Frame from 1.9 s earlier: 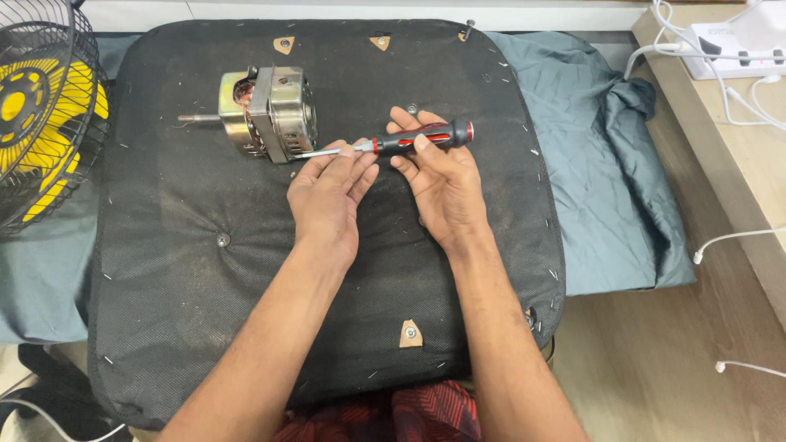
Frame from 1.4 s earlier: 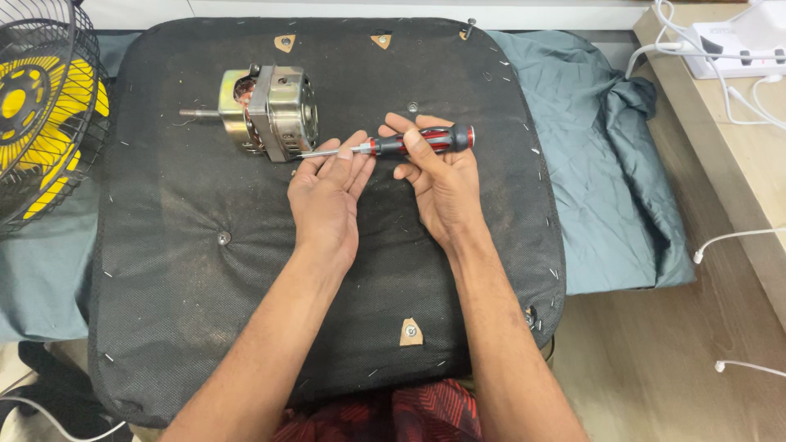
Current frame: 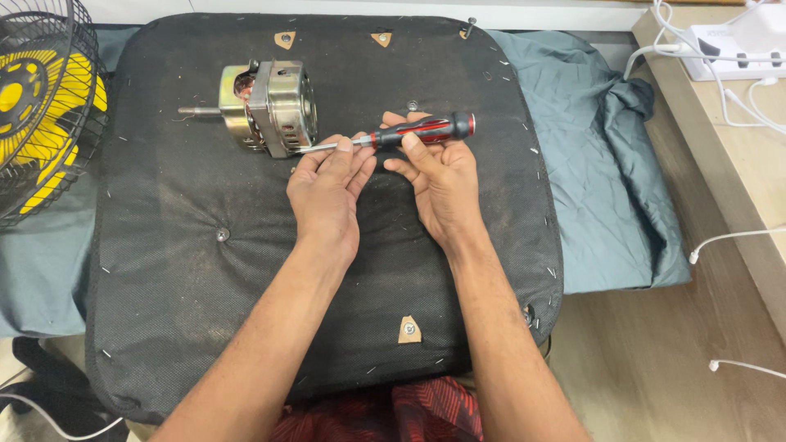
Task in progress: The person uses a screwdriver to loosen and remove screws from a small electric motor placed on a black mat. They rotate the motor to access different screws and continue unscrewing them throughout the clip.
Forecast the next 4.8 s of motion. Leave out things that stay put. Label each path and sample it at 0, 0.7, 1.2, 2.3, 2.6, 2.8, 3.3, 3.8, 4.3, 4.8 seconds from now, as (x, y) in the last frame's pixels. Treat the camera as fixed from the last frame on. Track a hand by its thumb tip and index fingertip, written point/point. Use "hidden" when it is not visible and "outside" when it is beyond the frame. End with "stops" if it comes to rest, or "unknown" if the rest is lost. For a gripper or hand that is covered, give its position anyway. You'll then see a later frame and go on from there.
red and black screwdriver: (386, 139) (389, 136) (390, 134) (389, 140) (391, 136) (383, 139) (382, 140) (380, 136) (389, 138) (409, 135)
left hand: (342, 142)/(342, 141) (345, 137)/(352, 142) (349, 138)/(351, 137) (356, 137)/(362, 135) (353, 144)/(362, 133) (351, 141)/(359, 137) (344, 141)/(351, 135) (348, 139)/(354, 135) (356, 137)/(371, 137) (330, 162)/(220, 132)
right hand: (410, 135)/(407, 115) (423, 125)/(418, 112) (417, 134)/(420, 110) (420, 139)/(417, 107) (420, 124)/(408, 115) (411, 145)/(416, 111) (408, 142)/(411, 111) (413, 134)/(412, 111) (414, 131)/(406, 116) (466, 112)/(436, 123)

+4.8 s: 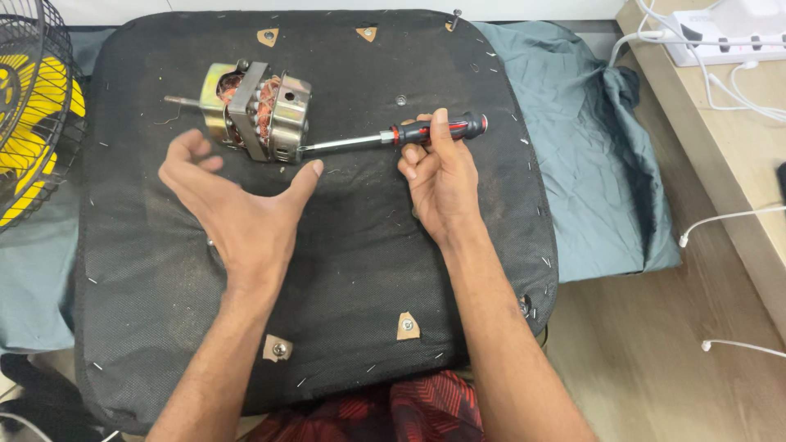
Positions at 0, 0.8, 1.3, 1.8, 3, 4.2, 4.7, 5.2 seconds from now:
red and black screwdriver: (394, 135) (397, 134) (401, 120) (391, 124) (373, 140) (376, 122) stops
left hand: (315, 165)/(201, 139) (308, 138)/(220, 110) (309, 135)/(199, 98) (301, 132)/(202, 88) (310, 136)/(197, 92) (317, 139)/(220, 101) stops
right hand: (450, 111)/(420, 122) (475, 116)/(431, 126) (473, 114)/(435, 123) (459, 111)/(421, 120) (413, 144)/(397, 132) (452, 104)/(412, 113) (427, 109)/(415, 116) (423, 119)/(411, 109)

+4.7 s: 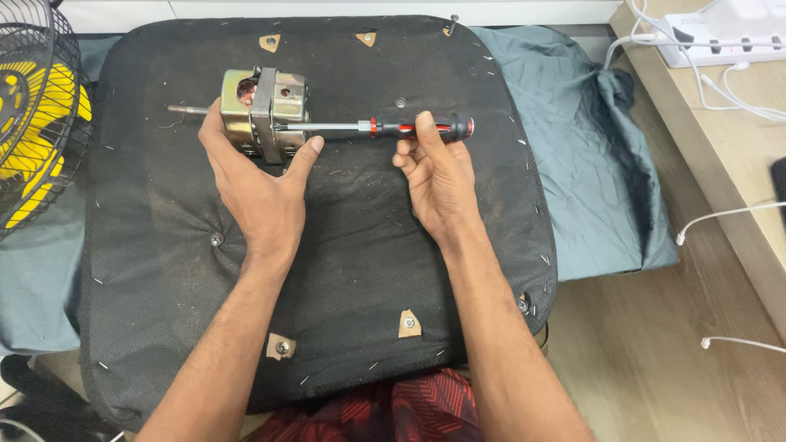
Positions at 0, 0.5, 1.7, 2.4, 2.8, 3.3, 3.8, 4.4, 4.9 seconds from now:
right hand: (424, 111)/(413, 118) (420, 120)/(409, 110) (416, 128)/(407, 108) (423, 120)/(407, 113) (418, 126)/(408, 110) (417, 131)/(410, 112) (418, 127)/(407, 110) (418, 114)/(411, 117) (411, 118)/(410, 122)

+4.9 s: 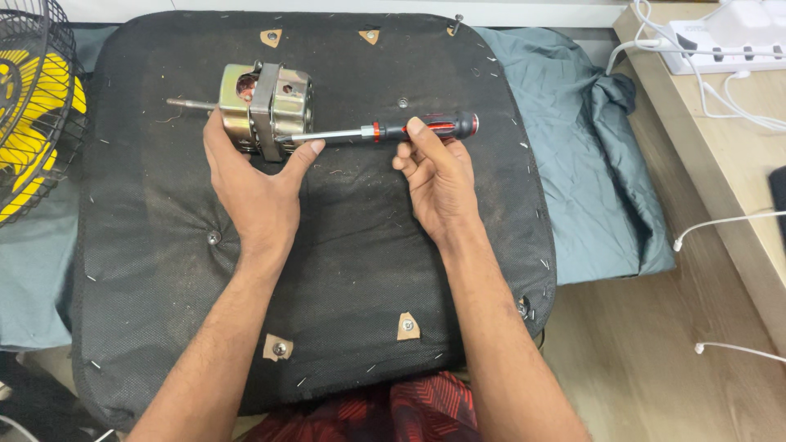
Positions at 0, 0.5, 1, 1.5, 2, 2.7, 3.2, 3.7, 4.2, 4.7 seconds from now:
red and black screwdriver: (383, 131) (402, 137) (396, 137) (391, 128) (383, 127) (381, 124) (381, 120) (384, 119) stops
left hand: (320, 143)/(229, 104) (318, 145)/(219, 103) (287, 132)/(228, 103) (281, 129)/(227, 102) (316, 135)/(210, 90) (309, 138)/(211, 92) stops
right hand: (417, 118)/(414, 121) (476, 120)/(440, 130) (459, 119)/(429, 128) (454, 120)/(424, 118) (432, 122)/(412, 122) (457, 93)/(417, 105) (429, 105)/(425, 103) (424, 101)/(417, 101) (406, 107)/(402, 98) (418, 98)/(406, 90)

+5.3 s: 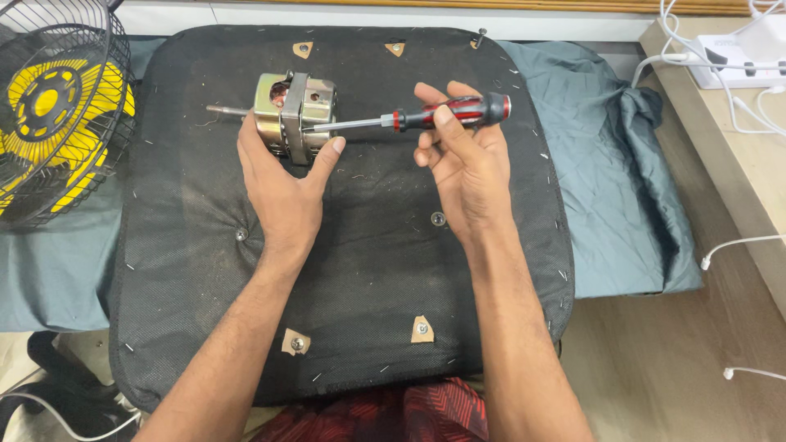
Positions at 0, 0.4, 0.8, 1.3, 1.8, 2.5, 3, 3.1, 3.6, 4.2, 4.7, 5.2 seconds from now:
right hand: (449, 112)/(449, 90) (447, 106)/(448, 90) (454, 102)/(441, 101) (451, 108)/(460, 85) (452, 104)/(460, 72) (451, 105)/(461, 76) (454, 103)/(458, 77) (450, 93)/(450, 92) (453, 96)/(450, 87) (454, 99)/(455, 73) (445, 94)/(450, 90) (436, 97)/(445, 92)

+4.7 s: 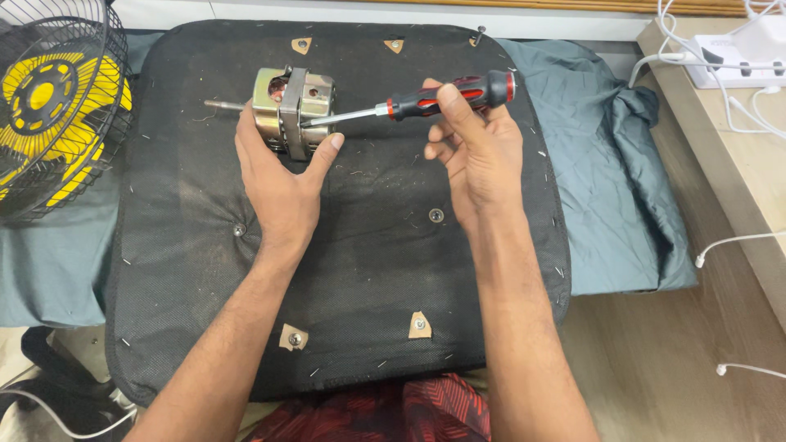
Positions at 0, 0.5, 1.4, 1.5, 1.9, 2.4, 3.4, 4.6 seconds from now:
right hand: (446, 92)/(450, 88) (437, 94)/(445, 90) (440, 95)/(461, 58) (440, 93)/(458, 80) (436, 91)/(455, 68) (439, 84)/(450, 77) (440, 91)/(458, 63) (433, 91)/(458, 68)

